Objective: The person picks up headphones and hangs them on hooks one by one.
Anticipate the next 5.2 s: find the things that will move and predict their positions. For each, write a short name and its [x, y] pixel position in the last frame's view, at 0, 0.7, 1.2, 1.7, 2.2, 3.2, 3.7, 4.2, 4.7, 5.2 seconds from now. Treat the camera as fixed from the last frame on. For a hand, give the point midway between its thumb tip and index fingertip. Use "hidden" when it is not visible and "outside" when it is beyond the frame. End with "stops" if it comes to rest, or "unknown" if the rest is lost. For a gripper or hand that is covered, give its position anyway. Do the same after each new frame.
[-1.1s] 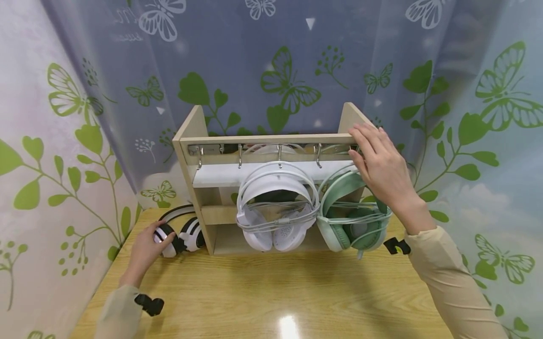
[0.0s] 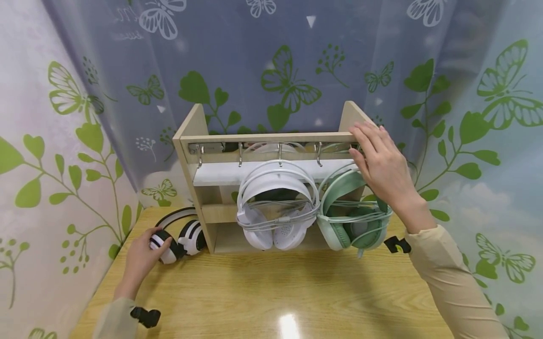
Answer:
black and white headphones: [178, 237] [177, 242] [177, 244] [176, 248] [176, 253] [176, 263] stops
left hand: [171, 231] [170, 236] [169, 240] [167, 244] [166, 248] [165, 259] [160, 254] [149, 241] [145, 238] [153, 241]

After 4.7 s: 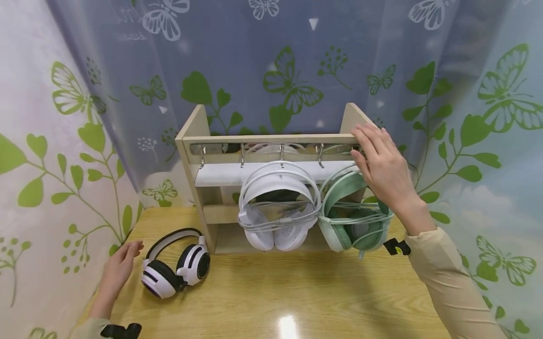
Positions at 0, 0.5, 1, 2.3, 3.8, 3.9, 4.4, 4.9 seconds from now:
black and white headphones: [176, 264] [176, 264] [176, 264] [174, 271] [177, 280] [178, 280] [183, 278] [188, 276]
left hand: [146, 238] [154, 241] [159, 246] [154, 242] [154, 251] [156, 251] [162, 246] [169, 243]

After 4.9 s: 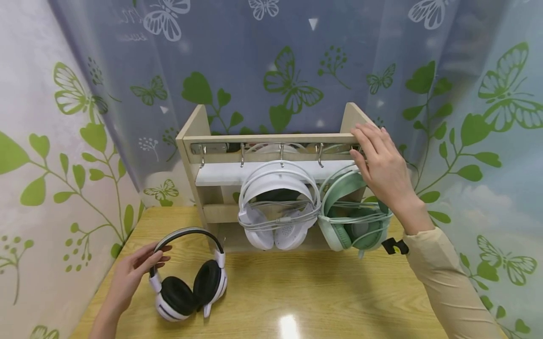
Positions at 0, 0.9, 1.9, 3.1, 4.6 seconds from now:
black and white headphones: [188, 275] [190, 256] [192, 233] [188, 211] [197, 207]
left hand: [170, 242] [170, 225] [172, 205] [167, 180] [177, 175]

